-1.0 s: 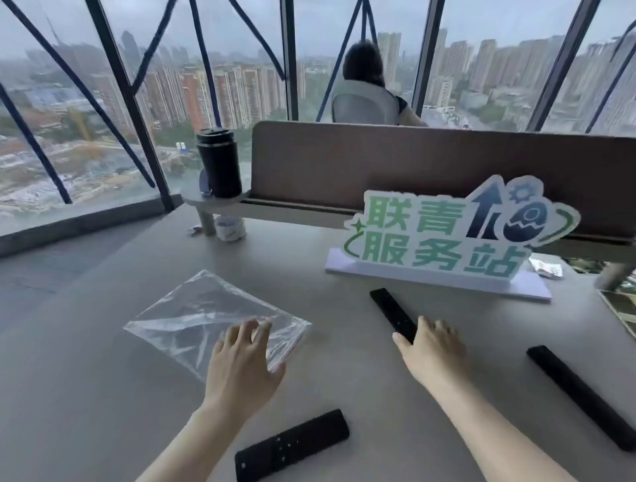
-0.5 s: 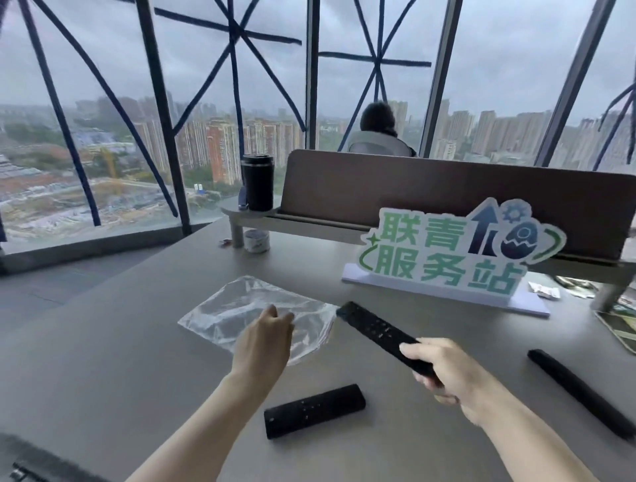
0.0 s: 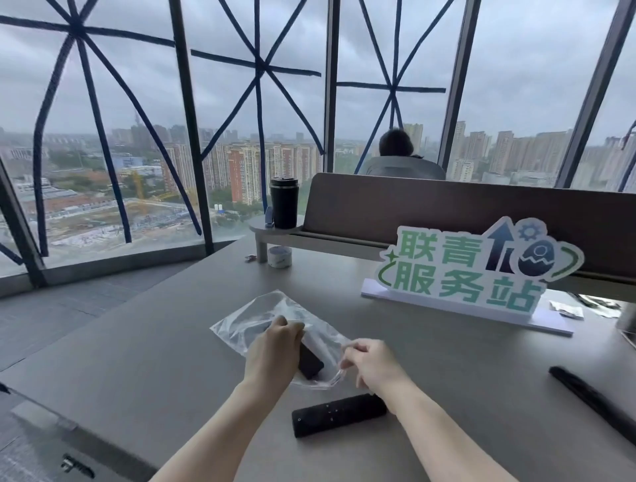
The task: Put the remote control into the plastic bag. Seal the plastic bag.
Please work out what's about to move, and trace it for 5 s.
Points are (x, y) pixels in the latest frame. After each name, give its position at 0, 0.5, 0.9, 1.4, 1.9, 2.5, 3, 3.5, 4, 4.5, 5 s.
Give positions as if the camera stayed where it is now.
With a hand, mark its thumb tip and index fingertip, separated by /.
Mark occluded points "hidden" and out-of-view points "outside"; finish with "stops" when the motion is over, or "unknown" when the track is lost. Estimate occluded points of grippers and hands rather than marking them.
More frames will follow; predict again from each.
clear plastic zip bag: (281, 338) (277, 340) (322, 343) (371, 369) (368, 370) (360, 372) (358, 375) (423, 314) (476, 373) (513, 383) (512, 385)
black remote control: (340, 414) (351, 409) (435, 401) (401, 372) (401, 372) hidden hidden hidden hidden hidden hidden
black remote control: (598, 403) (598, 403) (598, 403) (598, 403) (579, 413) (399, 395) hidden hidden hidden hidden hidden
left hand: (297, 331)/(295, 346) (292, 344)/(301, 336) (384, 334)/(393, 331) (430, 344)/(433, 340) (418, 361)/(423, 363) (405, 356)/(409, 357) (361, 427)/(377, 385) (362, 248)/(367, 241) (391, 287)/(391, 288) (465, 278)/(468, 280) (472, 276)/(471, 279)
right hand: (349, 352)/(340, 361) (367, 428)/(380, 420) (454, 414)/(451, 419) (570, 405)/(557, 405) (591, 424)/(605, 436) (436, 398)/(428, 401) (443, 388)/(431, 383) (497, 246)/(483, 241) (532, 268)/(532, 282) (478, 278)/(478, 266) (478, 276)/(478, 281)

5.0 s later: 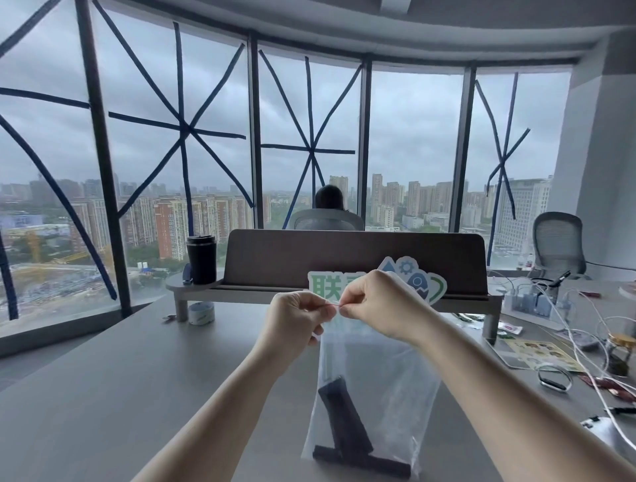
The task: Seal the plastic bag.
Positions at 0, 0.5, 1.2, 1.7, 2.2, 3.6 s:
clear plastic zip bag: (371, 393) (370, 392) (369, 393) (369, 393) (336, 386) (308, 373)
left hand: (335, 309)/(335, 312) (331, 308)/(331, 313) (331, 307)/(331, 314) (328, 308)/(330, 314) (294, 305)/(295, 309) (256, 298)/(257, 300)
right hand: (338, 309)/(340, 313) (336, 306)/(333, 311) (336, 307)/(334, 311) (334, 307)/(336, 314) (372, 313)/(376, 320) (362, 307)/(369, 317)

